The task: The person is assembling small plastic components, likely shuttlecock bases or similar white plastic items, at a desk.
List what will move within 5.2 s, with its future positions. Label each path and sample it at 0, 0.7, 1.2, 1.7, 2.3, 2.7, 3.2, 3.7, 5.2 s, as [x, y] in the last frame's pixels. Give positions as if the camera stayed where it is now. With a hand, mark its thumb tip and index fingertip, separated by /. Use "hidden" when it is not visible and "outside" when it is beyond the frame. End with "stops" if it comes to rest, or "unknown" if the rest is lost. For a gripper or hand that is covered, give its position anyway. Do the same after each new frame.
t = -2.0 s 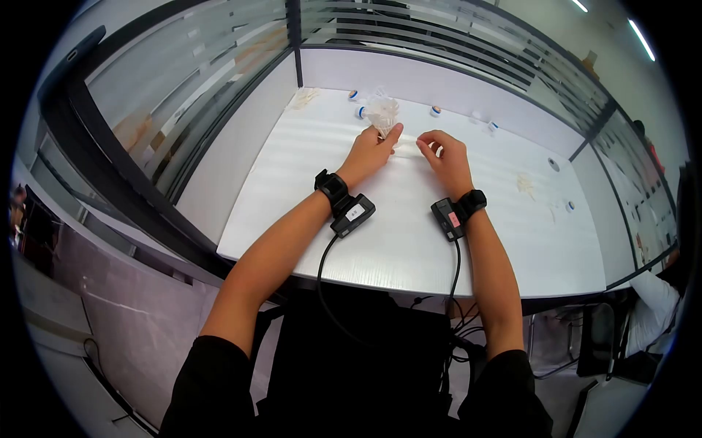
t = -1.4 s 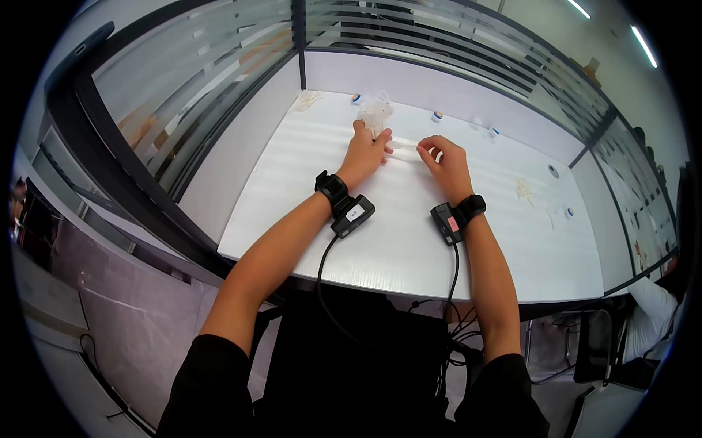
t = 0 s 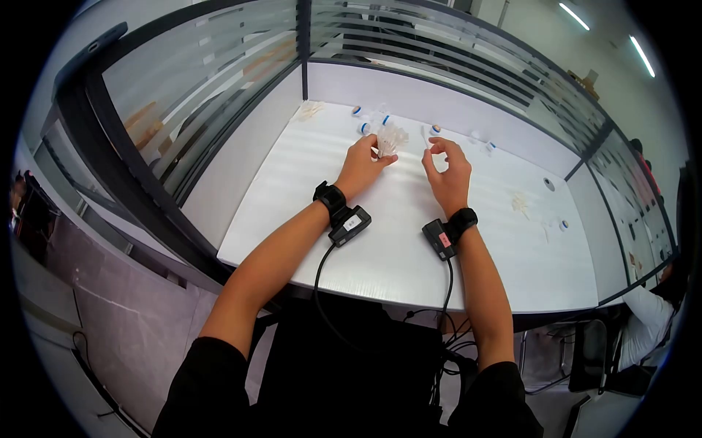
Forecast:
white feather shuttlecock: [389, 141] [378, 134] [376, 130] [375, 130] [379, 131] [386, 136] [394, 141] [390, 139] [398, 148]
single white feather: [424, 138] [411, 142] [404, 146] [403, 146] [419, 146] [421, 148] [426, 150] [425, 151] [412, 159]
left hand: [397, 158]/[387, 148] [396, 148]/[389, 144] [394, 142]/[395, 132] [393, 142]/[394, 134] [398, 146]/[398, 133] [405, 152]/[406, 140] [413, 157]/[415, 146] [408, 151]/[409, 145] [388, 156]/[393, 137]
right hand: [428, 151]/[434, 142] [418, 161]/[423, 155] [414, 165]/[418, 161] [413, 165]/[418, 161] [429, 155]/[434, 153] [416, 155]/[434, 152] [418, 152]/[436, 153] [417, 155]/[433, 149] [422, 157]/[406, 150]

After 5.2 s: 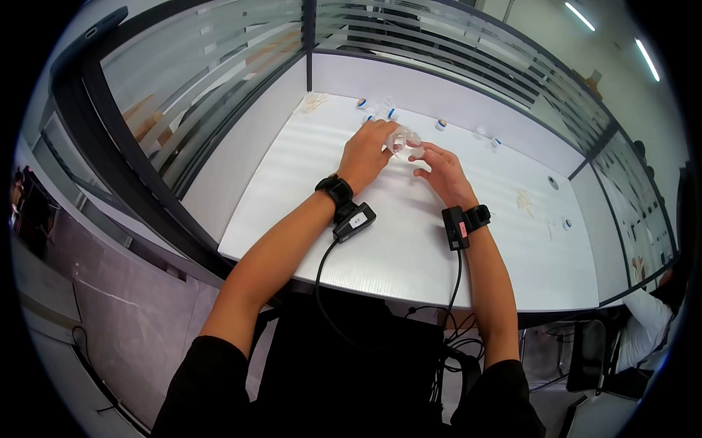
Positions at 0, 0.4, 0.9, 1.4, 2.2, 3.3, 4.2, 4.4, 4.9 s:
single white feather: [417, 152] [393, 188] [393, 188] [409, 169] [424, 146] [417, 162] [418, 167] [421, 165] [419, 155]
right hand: [427, 151]/[411, 143] [415, 158]/[407, 151] [394, 207]/[394, 166] [404, 179]/[407, 152] [437, 145]/[423, 136] [419, 164]/[417, 143] [420, 156]/[417, 143] [419, 154]/[418, 146] [417, 156]/[419, 155]

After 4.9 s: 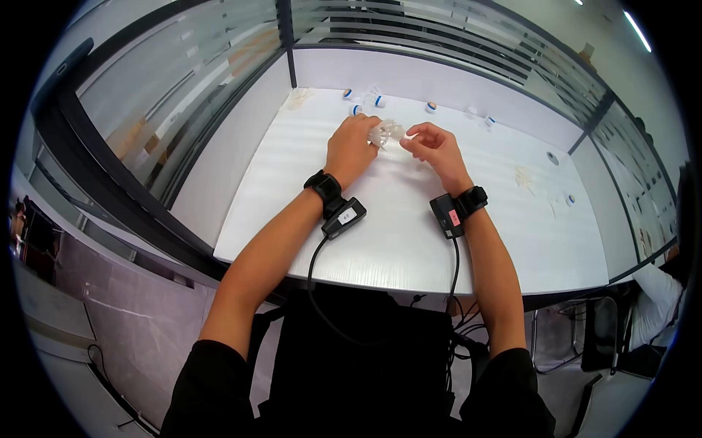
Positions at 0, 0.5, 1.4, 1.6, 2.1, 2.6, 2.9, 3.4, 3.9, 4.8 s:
left hand: [374, 142]/[379, 126] [377, 142]/[378, 125] [386, 142]/[383, 123] [386, 142]/[382, 123] [386, 141]/[383, 124] [384, 140]/[384, 125] [384, 141]/[384, 125] [384, 142]/[384, 128] [384, 142]/[384, 126] [392, 147]/[391, 131]

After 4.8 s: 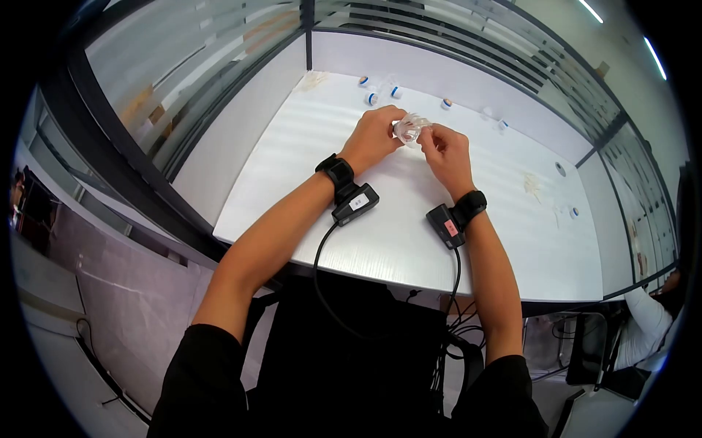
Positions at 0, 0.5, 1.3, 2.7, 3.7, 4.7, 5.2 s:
white feather shuttlecock: [409, 129] [414, 124] [418, 125] [398, 117] [407, 127] [407, 122] [408, 121]
pile of loose feathers: [533, 185] [533, 185] [533, 185] hidden hidden [416, 152] [413, 157]
right hand: [422, 130]/[424, 140] [433, 128]/[430, 131] [432, 140]/[434, 132] [539, 184]/[569, 184] [470, 160]/[472, 146] [421, 167]/[422, 139] [430, 161]/[425, 153]

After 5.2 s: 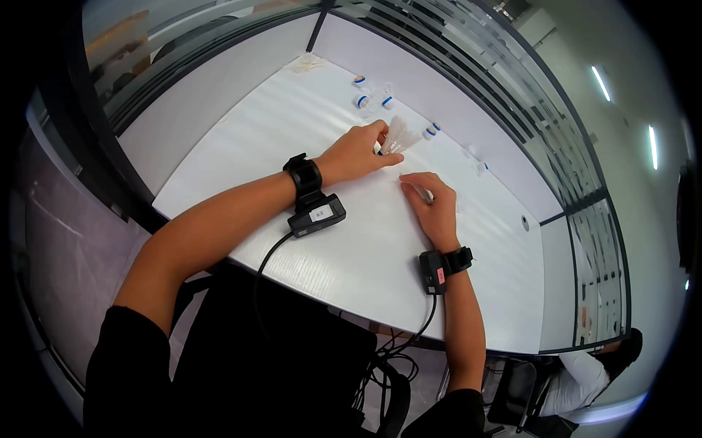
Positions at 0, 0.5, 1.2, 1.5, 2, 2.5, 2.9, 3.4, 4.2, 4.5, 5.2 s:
white feather shuttlecock: [398, 138] [397, 143] [400, 150] [398, 165] [399, 164] [399, 163] [399, 164] [398, 147] [404, 136] [407, 135] [410, 142]
single white feather: [421, 192] [430, 184] [439, 164] [442, 169] [433, 169] [426, 163] [427, 164] [426, 163] [418, 161] [415, 162] [414, 166]
left hand: [402, 160]/[387, 141] [395, 165]/[391, 147] [390, 169]/[397, 152] [387, 169]/[398, 158] [391, 169]/[396, 157] [387, 173]/[398, 158] [388, 173]/[399, 159] [392, 171]/[393, 153] [407, 162]/[396, 139] [409, 158]/[397, 136] [412, 166]/[399, 142]
right hand: [407, 187]/[404, 177] [421, 181]/[422, 173] [428, 176]/[431, 173] [428, 173]/[428, 171] [417, 175]/[418, 174] [413, 178]/[416, 180] [413, 178]/[417, 178] [413, 179]/[417, 176] [412, 178]/[410, 180] stops

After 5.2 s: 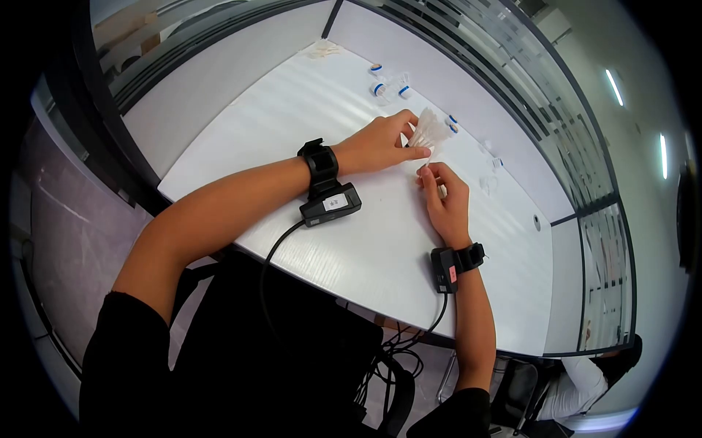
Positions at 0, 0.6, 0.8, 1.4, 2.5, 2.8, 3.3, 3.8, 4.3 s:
white feather shuttlecock: [428, 131] [424, 128] [420, 128] [409, 148] [412, 160] [411, 160] [413, 162] [413, 160] [421, 147]
single white feather: [431, 157] [430, 170] [434, 169] [447, 166] [434, 175] [431, 176] [431, 178] [443, 171] [446, 176]
left hand: [430, 156]/[416, 132] [417, 152]/[411, 128] [413, 151]/[409, 131] [406, 156]/[420, 145] [406, 166]/[421, 158] [407, 165]/[420, 155] [408, 163]/[418, 154] [401, 158]/[412, 153] [412, 161]/[418, 145]
right hand: [424, 170]/[421, 174] [432, 170]/[433, 164] [435, 171]/[437, 162] [440, 168]/[445, 163] [440, 182]/[435, 175] [438, 184]/[433, 176] [437, 185]/[432, 175] [438, 175]/[439, 167] [440, 179]/[442, 162]

